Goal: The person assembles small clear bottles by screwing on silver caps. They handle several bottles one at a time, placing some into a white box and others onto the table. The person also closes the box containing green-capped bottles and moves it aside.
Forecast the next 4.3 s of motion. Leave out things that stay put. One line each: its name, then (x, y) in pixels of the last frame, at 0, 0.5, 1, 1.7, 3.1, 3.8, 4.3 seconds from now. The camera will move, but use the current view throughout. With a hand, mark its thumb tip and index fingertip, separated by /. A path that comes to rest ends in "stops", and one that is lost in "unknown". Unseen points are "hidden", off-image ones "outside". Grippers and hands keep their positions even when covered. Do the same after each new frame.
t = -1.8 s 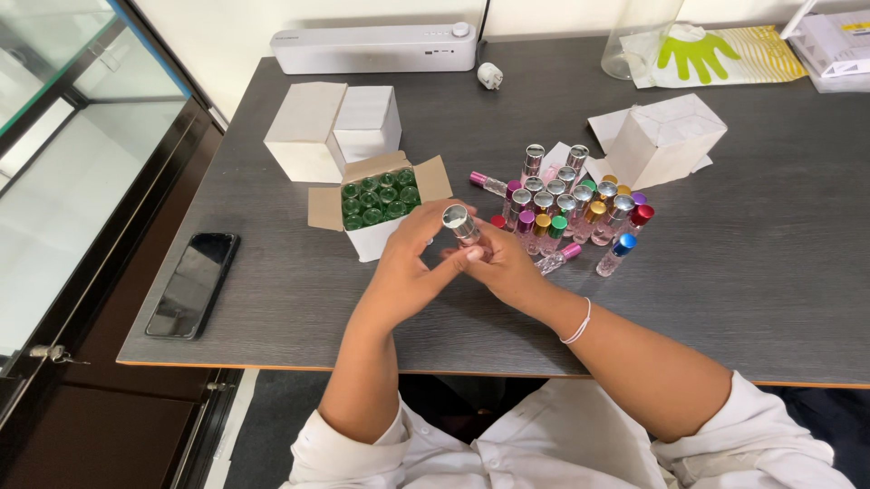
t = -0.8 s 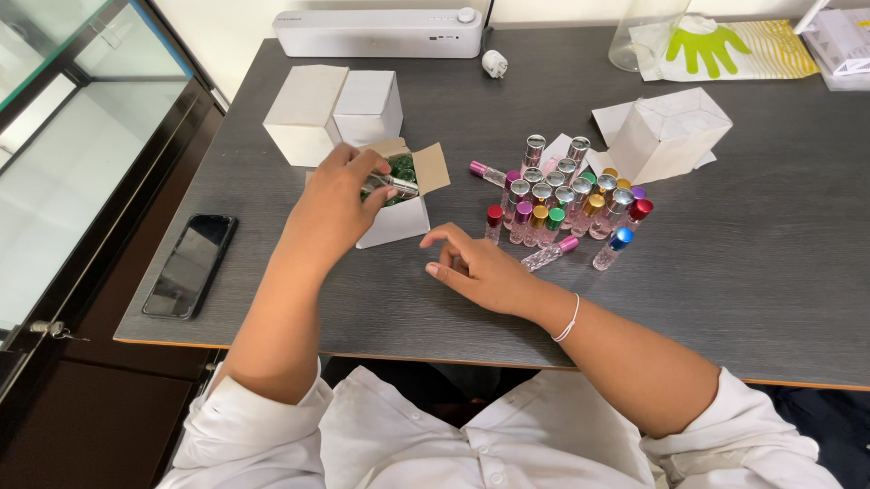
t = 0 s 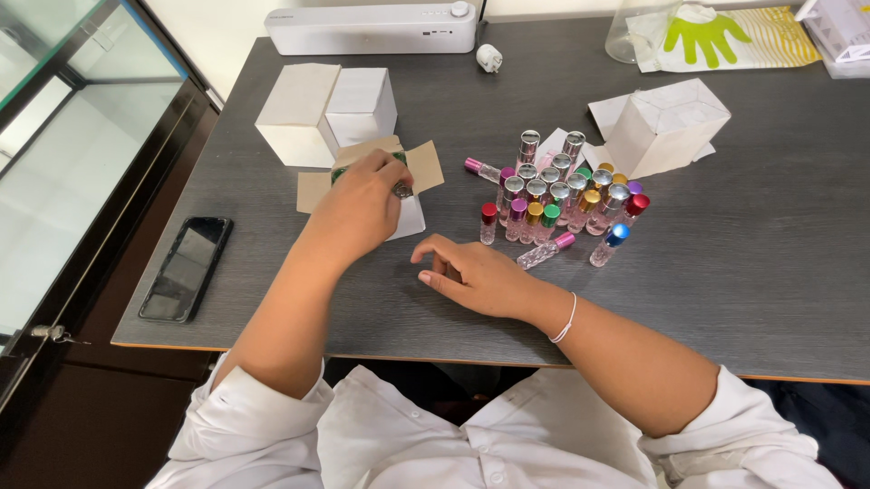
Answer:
white box of green bottles: (387, 200) (387, 200) (387, 200) (365, 206) stops
left hand: (389, 196)/(404, 187) (312, 184)/(319, 137) (282, 208)/(283, 180) (321, 215)/(345, 199) (319, 213)/(350, 193) (347, 208)/(354, 195) (346, 212)/(362, 208)
right hand: (426, 274)/(418, 261) (427, 265)/(420, 260) (429, 245)/(438, 190) (417, 248)/(403, 196) (420, 253)/(409, 202) stops

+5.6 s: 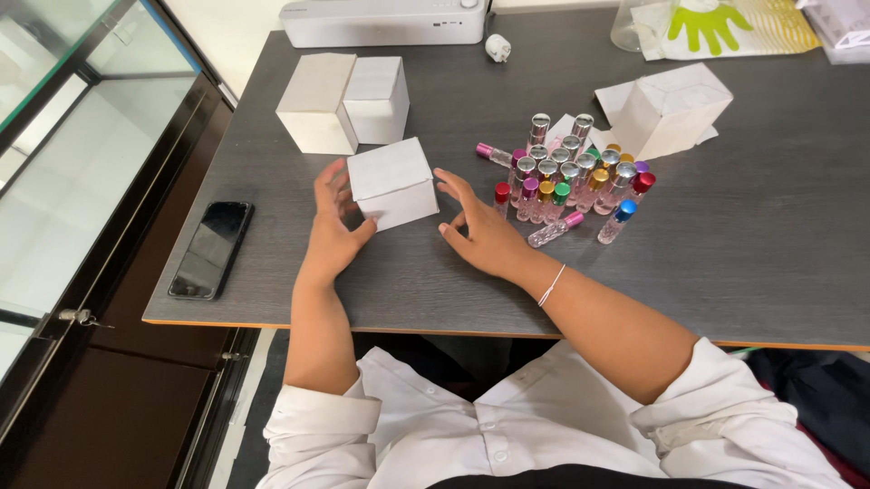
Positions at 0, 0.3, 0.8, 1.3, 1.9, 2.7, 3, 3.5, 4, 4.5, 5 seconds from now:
white box of green bottles: (393, 183) (406, 176) (431, 118) (428, 92) stops
empty white cardboard box: (669, 111) (669, 111) (669, 111) (669, 111) (669, 111) (667, 97) outside (532, 56) (450, 151) (458, 181) (391, 143)
left hand: (376, 223)/(338, 162) (391, 212)/(355, 160) (434, 155)/(416, 117) (453, 124)/(423, 93) (412, 106)/(393, 64) (459, 124)/(458, 95) (454, 124)/(456, 96) (476, 201)/(496, 180) (416, 204)/(405, 170) (396, 131)/(431, 101) (345, 121)/(349, 108)
right hand: (447, 227)/(440, 173) (470, 222)/(447, 212) (442, 270)/(420, 272) (446, 277)/(425, 284) (505, 200)/(483, 212) (674, 88)/(716, 50) outside/(748, 9) (637, 69)/(605, 71) (529, 153)/(502, 133) (538, 142)/(496, 140) (593, 124)/(517, 103)

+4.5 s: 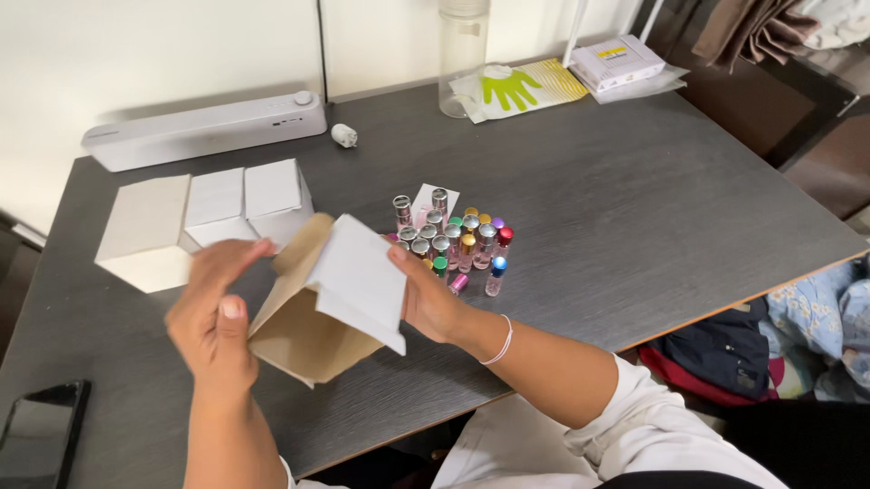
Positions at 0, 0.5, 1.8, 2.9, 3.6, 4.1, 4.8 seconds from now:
empty white cardboard box: (330, 299) (246, 277) (270, 284) stops
clear spray bottle with silver nozzle: (404, 213) (404, 213) hidden (397, 219) (346, 231) (401, 256) (386, 251)
silver bottle cap: (402, 206) (402, 206) hidden (396, 213) (334, 200) (397, 227) (387, 233)
left hand: (233, 300)/(269, 247) (178, 278)/(179, 264) (328, 280)/(332, 255) (380, 226)/(404, 209) (316, 203)/(306, 163) (395, 227)/(415, 203) (431, 249)/(379, 200)
right hand: (395, 245)/(355, 250) (437, 224)/(363, 215) (655, 187)/(600, 201) (496, 211)/(469, 227) (427, 253)/(411, 269) (436, 240)/(418, 255) (443, 243)/(420, 245)

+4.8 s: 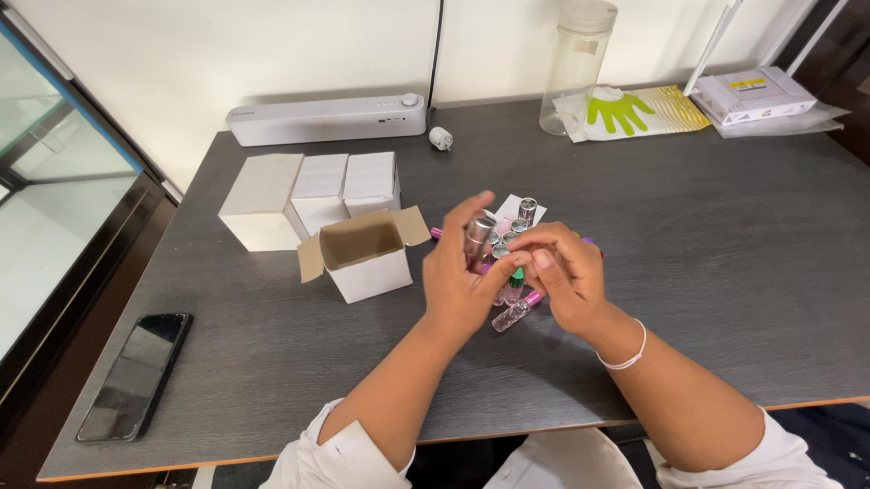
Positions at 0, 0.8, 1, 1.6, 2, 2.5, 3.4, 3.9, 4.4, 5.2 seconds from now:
clear spray bottle with silver nozzle: (474, 249) (435, 253) (467, 258) (504, 255) (513, 264) (508, 281) (505, 256) (513, 257) (488, 239) (513, 269)
silver bottle cap: (480, 231) (448, 249) (469, 248) (525, 244) (536, 251) (537, 258) (541, 226) (547, 227) (541, 221) (530, 306)
left hand: (526, 253)/(481, 194) (503, 266)/(464, 244) (526, 276)/(517, 236) (529, 268)/(505, 237) (532, 272)/(511, 280) (512, 245)/(510, 302) (534, 263)/(504, 269) (529, 259)/(518, 288) (456, 216)/(507, 261) (486, 222)/(539, 289)
right hand: (540, 250)/(513, 248) (497, 279)/(519, 269) (534, 279)/(539, 225) (550, 221)/(529, 229) (561, 242)/(530, 237) (568, 252)/(532, 245) (526, 227)/(528, 211) (559, 233)/(553, 200) (550, 228)/(568, 176) (534, 245)/(508, 237)

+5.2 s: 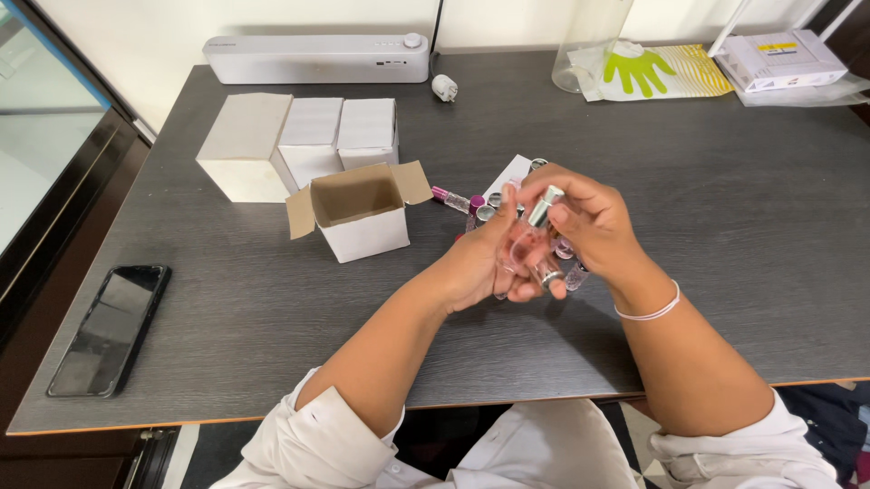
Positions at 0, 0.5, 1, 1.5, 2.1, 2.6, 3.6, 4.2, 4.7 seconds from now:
clear spray bottle with silver nozzle: (531, 234) (545, 223) (551, 220) (545, 214) (547, 207) (540, 208) (540, 209) (538, 213) (532, 206)
silver bottle cap: (549, 274) (552, 275) (563, 252) (533, 272) (529, 269) (520, 264) hidden (504, 271) (502, 266)
left hand: (507, 179)/(558, 256) (522, 207)/(554, 256) (561, 239)/(561, 247) (531, 210)/(538, 252) (547, 212)/(536, 256) (531, 198)/(533, 250) (557, 231)/(530, 227) (515, 195)/(512, 257) (550, 225)/(534, 240)
right hand: (558, 207)/(526, 197) (584, 208)/(557, 197) (576, 200)/(554, 207) (581, 181)/(545, 197) (565, 202)/(543, 201) (561, 192)/(530, 185) (566, 187)/(537, 181) (562, 198)/(541, 186) (551, 192)/(530, 180)

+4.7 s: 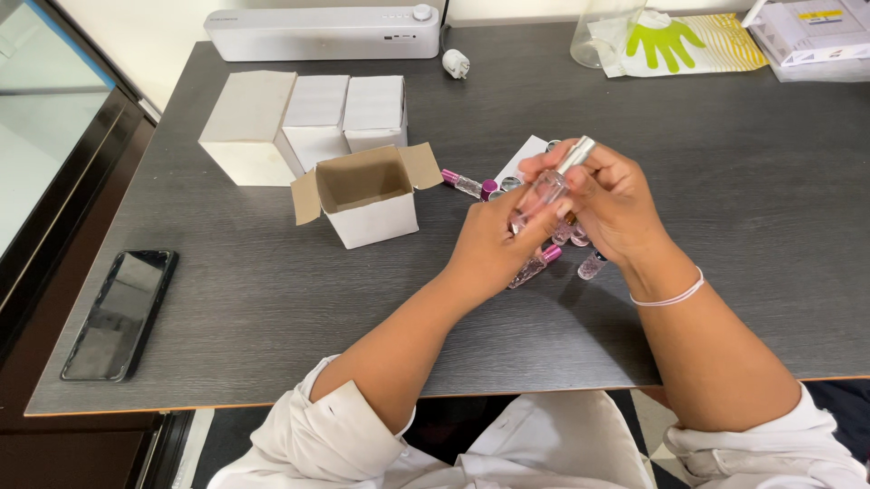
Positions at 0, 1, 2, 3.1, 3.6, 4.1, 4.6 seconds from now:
clear spray bottle with silver nozzle: (546, 190) (542, 181) (554, 198) (566, 191) (568, 182) (550, 183) (558, 187)
left hand: (565, 210)/(547, 226) (525, 168)/(517, 231) (535, 181)/(547, 233) (537, 183)/(571, 213) (553, 193)/(576, 198) (570, 207)/(540, 169) (532, 172)/(555, 238)
right hand: (569, 174)/(545, 162) (559, 166)/(537, 158) (593, 175)/(558, 169) (603, 169)/(561, 159) (593, 173)/(553, 160) (581, 159)/(551, 141) (592, 169)/(560, 165)

